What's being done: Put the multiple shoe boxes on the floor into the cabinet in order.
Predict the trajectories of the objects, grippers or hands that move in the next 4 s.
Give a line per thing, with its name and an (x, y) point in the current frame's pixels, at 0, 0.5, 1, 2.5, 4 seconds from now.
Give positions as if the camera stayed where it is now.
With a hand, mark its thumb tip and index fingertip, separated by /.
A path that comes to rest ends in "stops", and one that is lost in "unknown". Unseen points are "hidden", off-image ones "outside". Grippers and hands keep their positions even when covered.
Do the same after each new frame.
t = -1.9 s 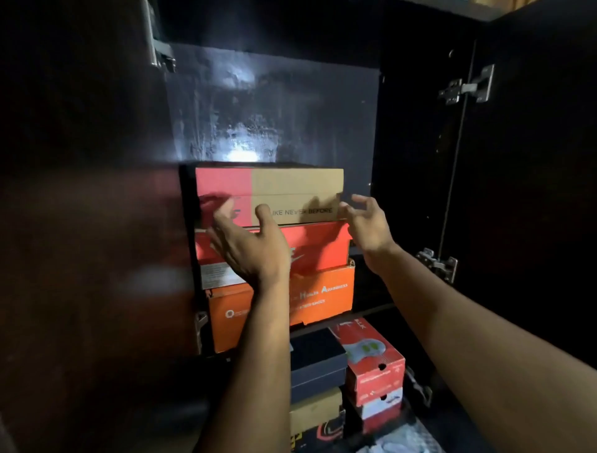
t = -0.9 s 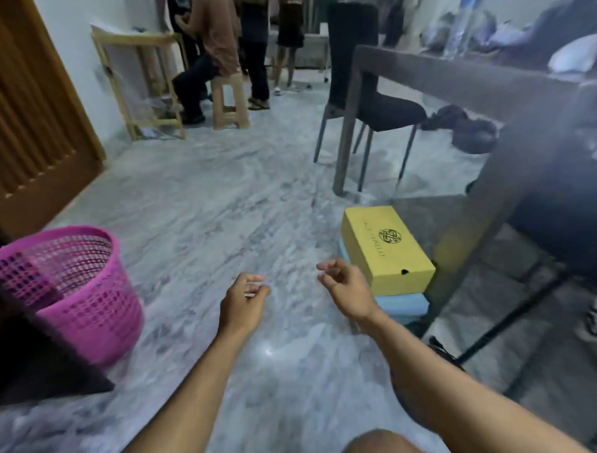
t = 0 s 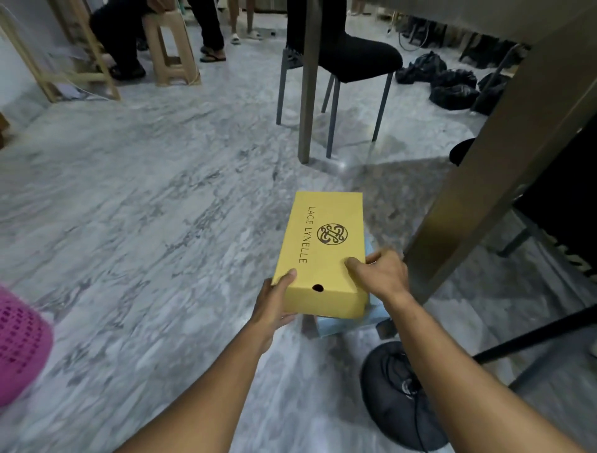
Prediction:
yellow shoe box: (324, 250) (222, 334) hidden hidden hidden
light blue shoe box: (350, 320) (350, 320) hidden hidden (341, 269)
left hand: (294, 271)/(285, 276) (150, 384)/(171, 354) unknown
right hand: (347, 258)/(365, 262) (282, 272)/(299, 256) unknown

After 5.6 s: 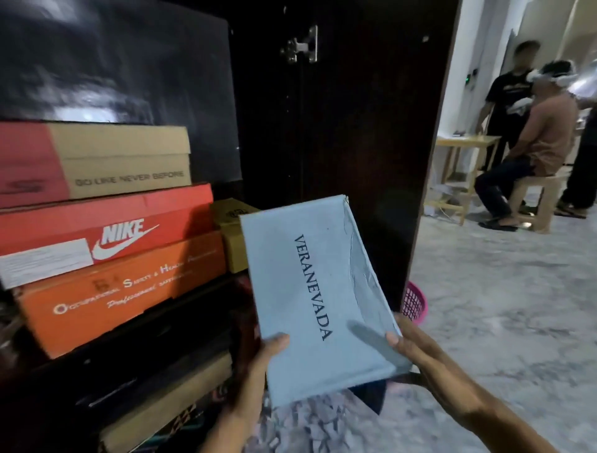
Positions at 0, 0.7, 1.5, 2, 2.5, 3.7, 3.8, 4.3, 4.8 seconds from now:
light blue shoe box: (319, 294) (257, 205) stops
black Skechers shoe box: hidden hidden hidden outside outside outside outside (409, 415) (291, 216)
left hand: (294, 337)/(278, 307) (244, 207)/(233, 218) (323, 293)/(328, 294) outside outside outside outside (371, 337)/(359, 320) (243, 143)/(246, 162)
right hand: (386, 340)/(374, 310) (283, 190)/(296, 206) (354, 297)/(344, 295) outside outside outside outside (448, 357)/(426, 324) (331, 270)/(319, 242)

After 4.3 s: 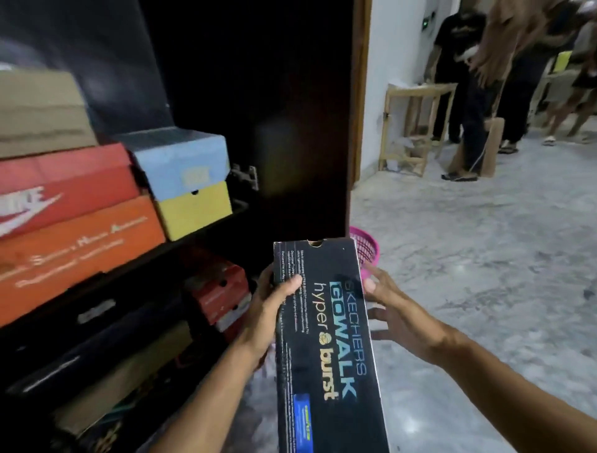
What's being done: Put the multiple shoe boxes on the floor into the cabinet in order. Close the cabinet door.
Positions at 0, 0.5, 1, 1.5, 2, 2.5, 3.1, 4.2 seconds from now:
black Skechers shoe box: (328, 346) (189, 161) (163, 108) (165, 106) (167, 103) (179, 99) hidden hidden
right dark cabinet door: (294, 131) (294, 131) (294, 131) (294, 131) (304, 43) (266, 51) (194, 50) (188, 113)
left hand: (299, 281)/(294, 268) (120, 79)/(148, 109) (164, 110)/(151, 85) (155, 109)/(140, 85) (160, 108)/(142, 83) (182, 105)/(149, 73) unknown
right hand: (364, 287)/(355, 263) (235, 214)/(233, 190) (175, 68)/(179, 111) (209, 57)/(210, 54) outside outside outside outside

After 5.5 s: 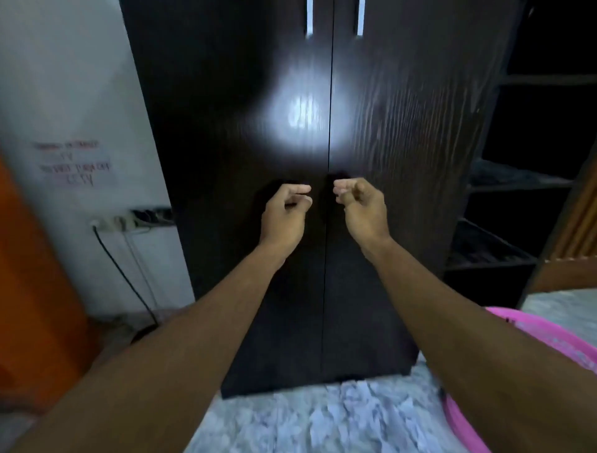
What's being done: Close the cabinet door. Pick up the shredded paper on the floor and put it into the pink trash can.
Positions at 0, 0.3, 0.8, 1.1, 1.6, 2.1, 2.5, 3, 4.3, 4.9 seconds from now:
large bunch of shredded paper: (345, 420) (345, 420) (345, 420) (345, 420) (326, 414) outside outside outside (527, 339) (513, 412)
left hand: (307, 201)/(311, 190) (291, 331)/(296, 326) outside/(304, 450) outside (315, 434)/(297, 407) outside/(278, 436) outside outside/(310, 446) (516, 337)/(518, 326) (520, 376)/(514, 332)
right hand: (341, 193)/(333, 187) (328, 333)/(320, 331) outside/(372, 451) (389, 434)/(418, 420) (332, 412)/(343, 386) outside/(349, 423) outside/(393, 437) outside/(315, 446) (520, 339)/(524, 333) (513, 364)/(528, 353)

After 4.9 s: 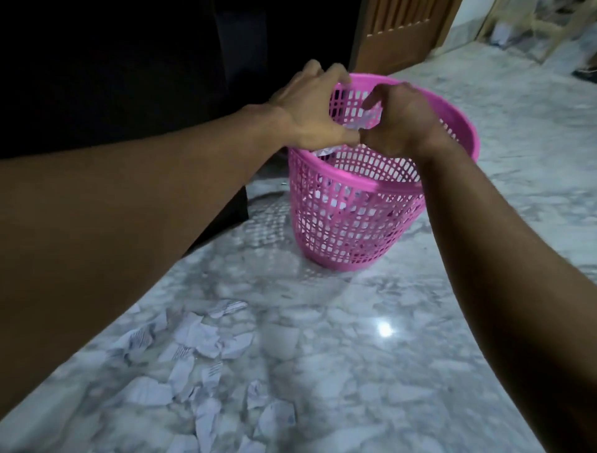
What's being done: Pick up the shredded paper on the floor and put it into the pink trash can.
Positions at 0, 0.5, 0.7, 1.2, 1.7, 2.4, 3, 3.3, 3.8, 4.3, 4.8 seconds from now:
small bunch of shredded paper: (196, 374) (196, 374) (196, 374) (193, 399) (183, 369) (187, 310) (191, 339) (191, 343) (183, 332) (203, 374) (212, 375)
left hand: (358, 144)/(346, 82) (273, 190)/(254, 137) (204, 269)/(187, 234) outside (170, 440)/(108, 385) (168, 344)/(150, 285) (159, 351)/(149, 330) (153, 354)/(147, 340) (177, 365)/(143, 327) (166, 384)/(158, 348) (126, 370)/(123, 343)
right hand: (348, 135)/(364, 114) (306, 180)/(322, 140) (306, 193)/(324, 154) outside/(232, 400) (157, 434)/(164, 335) (165, 366)/(172, 326) (179, 358)/(184, 337) (167, 378)/(162, 322) (154, 351)/(162, 329) (180, 404)/(197, 373) (185, 406)/(194, 368)

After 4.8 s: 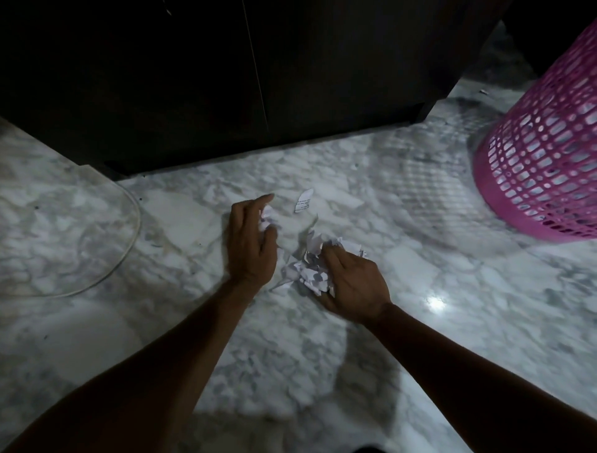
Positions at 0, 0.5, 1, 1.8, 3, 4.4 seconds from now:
small bunch of shredded paper: (315, 264) (318, 261) (334, 220) (326, 267) (391, 257) outside
left hand: (270, 224)/(272, 198) (315, 230)/(312, 227) (301, 209)/(292, 224) (300, 256)/(287, 266) (284, 264)/(294, 240) outside
right hand: (308, 280)/(325, 252) (316, 267)/(329, 261) (338, 227)/(353, 229) (326, 283)/(337, 252) (376, 270)/(390, 283) outside

